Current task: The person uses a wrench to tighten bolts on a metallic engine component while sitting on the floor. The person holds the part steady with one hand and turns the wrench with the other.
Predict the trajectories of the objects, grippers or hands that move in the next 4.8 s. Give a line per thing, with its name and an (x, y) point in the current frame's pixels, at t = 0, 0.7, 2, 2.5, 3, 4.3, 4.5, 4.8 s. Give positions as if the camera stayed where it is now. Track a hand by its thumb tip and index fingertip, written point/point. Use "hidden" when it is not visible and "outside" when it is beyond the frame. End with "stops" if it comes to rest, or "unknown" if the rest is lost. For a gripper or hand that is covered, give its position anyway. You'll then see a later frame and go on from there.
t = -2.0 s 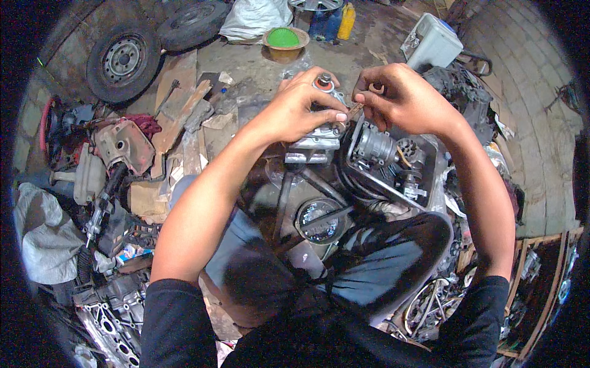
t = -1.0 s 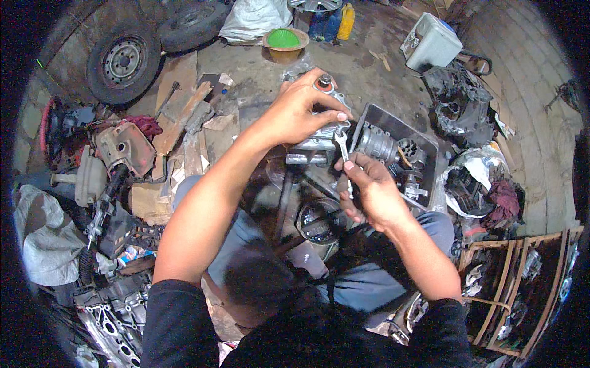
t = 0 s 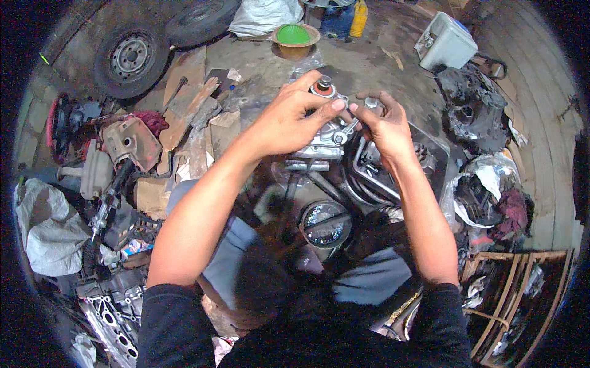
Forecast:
silver open-end wrench: (357, 121) (380, 144) (359, 158) (358, 111) (363, 158) (352, 164) (358, 155) (361, 143)
left hand: (345, 108)/(343, 110) (338, 103)/(339, 110) (327, 89)/(320, 116) (325, 90)/(318, 119) (340, 105)/(352, 93) (337, 100)/(348, 85) stops
right hand: (353, 107)/(358, 100) (388, 148)/(377, 141) (360, 157)/(360, 163) (355, 94)/(359, 91) (365, 168)/(353, 157) (351, 165)/(346, 170) (358, 155)/(360, 163) (361, 146)/(370, 152)

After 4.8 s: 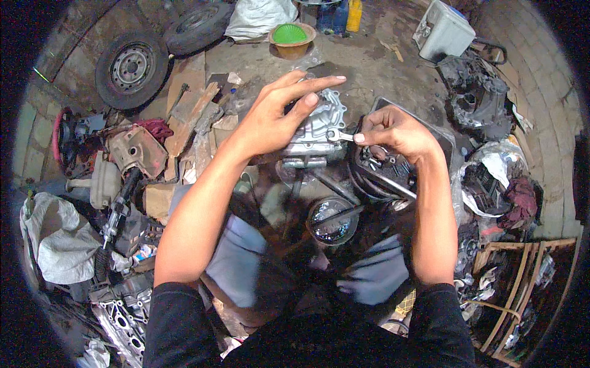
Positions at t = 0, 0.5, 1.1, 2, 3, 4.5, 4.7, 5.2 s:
silver open-end wrench: (355, 138) (364, 136) (314, 164) (353, 148) (324, 176) (371, 110) (374, 122) (351, 155)
right hand: (355, 141)/(366, 147) (363, 145)/(356, 136) (307, 164)/(297, 168) (350, 151)/(361, 153) (317, 175)/(312, 177) (379, 102)/(380, 105) (383, 125)/(383, 129) (355, 159)/(353, 146)

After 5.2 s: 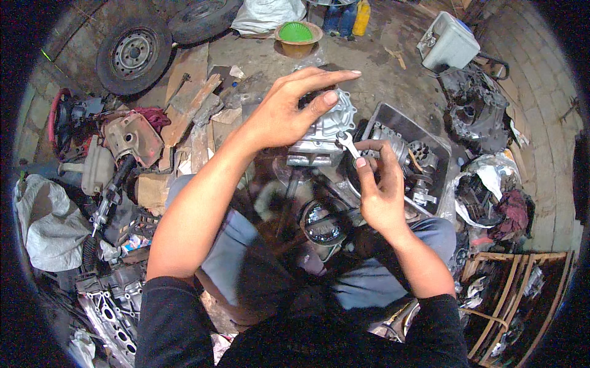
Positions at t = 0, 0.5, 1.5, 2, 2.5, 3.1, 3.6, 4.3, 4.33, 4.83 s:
silver open-end wrench: (357, 156) (343, 160) (365, 147) (369, 111) (372, 151) (354, 164) (339, 166) (370, 146) (370, 145) (348, 94)
left hand: (340, 98)/(350, 76) (341, 99)/(353, 75) (342, 97)/(356, 76) (345, 84)/(356, 66) (340, 80)/(351, 65) (342, 80)/(352, 69) (345, 84)/(355, 66) (343, 82)/(354, 72) (343, 82)/(354, 72) (344, 82)/(353, 66)
right hand: (361, 161)/(360, 148) (343, 161)/(340, 150) (369, 145)/(362, 154) (369, 106)/(369, 109) (383, 158)/(373, 137) (358, 175)/(352, 145) (339, 173)/(336, 157) (378, 145)/(382, 139) (378, 141)/(382, 134) (345, 92)/(353, 76)

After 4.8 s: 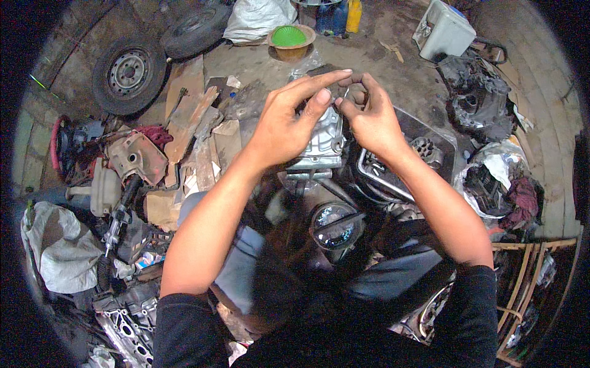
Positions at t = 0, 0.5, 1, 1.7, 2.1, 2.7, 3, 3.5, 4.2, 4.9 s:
silver open-end wrench: (343, 101) (374, 120) (347, 190) (329, 183) (325, 178) (350, 169) (358, 152) (382, 101) (338, 178) (327, 176)
left hand: (334, 95)/(344, 75) (330, 92)/(340, 73) (329, 90)/(337, 74) (331, 91)/(340, 76) (332, 97)/(340, 76) (323, 149)/(329, 131) (324, 153)/(330, 135) (321, 155)/(329, 136) (317, 160)/(330, 137) (316, 159)/(328, 136)
right hand: (339, 100)/(347, 81) (386, 123)/(379, 121) (344, 205)/(339, 198) (322, 188)/(318, 183) (323, 179)/(315, 179) (352, 170)/(343, 177) (361, 157)/(365, 164) (391, 107)/(379, 103) (336, 198)/(329, 182) (319, 183)/(307, 176)

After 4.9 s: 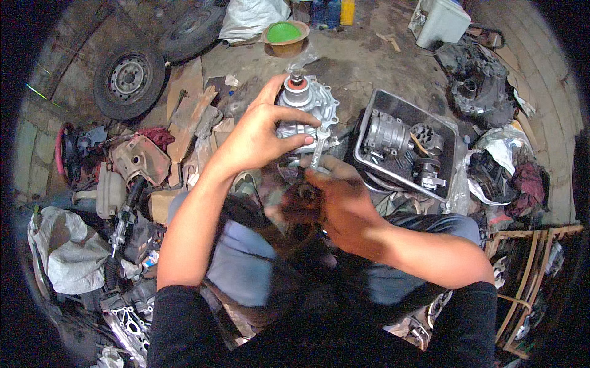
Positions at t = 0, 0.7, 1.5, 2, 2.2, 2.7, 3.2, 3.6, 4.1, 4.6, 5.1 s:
silver open-end wrench: (315, 161) (341, 114) (342, 164) (314, 162) (308, 159) (323, 160) (354, 138) (338, 106) (345, 72) (349, 152) (309, 172)
left hand: (305, 145)/(316, 121) (306, 142)/(317, 109) (306, 120)/(316, 97) (314, 119)/(317, 100) (314, 119)/(317, 100) (313, 120)/(316, 100) (314, 112)/(316, 99) (313, 98)/(314, 94) (311, 74)/(324, 88) (315, 67)/(332, 86) (308, 76)/(323, 94)
right hand: (308, 168)/(296, 162) (345, 97)/(347, 96) (332, 176)/(328, 175) (308, 162)/(299, 172) (308, 151)/(296, 160) (322, 154)/(315, 167) (354, 139)/(360, 141) (330, 93)/(335, 89) (347, 61)/(352, 66) (353, 157)/(344, 159) (304, 180)/(300, 171)

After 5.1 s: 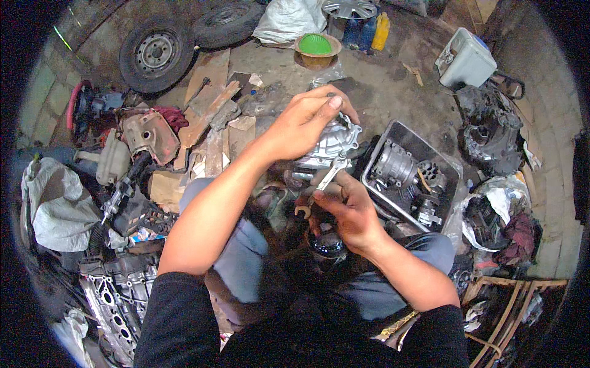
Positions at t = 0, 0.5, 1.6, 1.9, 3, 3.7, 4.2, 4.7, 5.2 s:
silver open-end wrench: (322, 187) (320, 172) (370, 157) (368, 139) (374, 138) (364, 133) (362, 133) (374, 132) (370, 148)
left hand: (343, 99)/(351, 117) (340, 100)/(351, 122) (339, 100)/(351, 122) (340, 100)/(351, 122) (341, 92)/(341, 85) (342, 96)/(340, 86) (342, 97)/(341, 86) (349, 120)/(344, 94) (347, 117)/(345, 98)
right hand: (316, 193)/(313, 184) (322, 171)/(311, 171) (375, 154)/(377, 158) (373, 130)/(373, 134) (377, 126)/(371, 128) (362, 121)/(359, 129) (358, 127)/(359, 112) (384, 126)/(383, 113) (387, 140)/(389, 145)

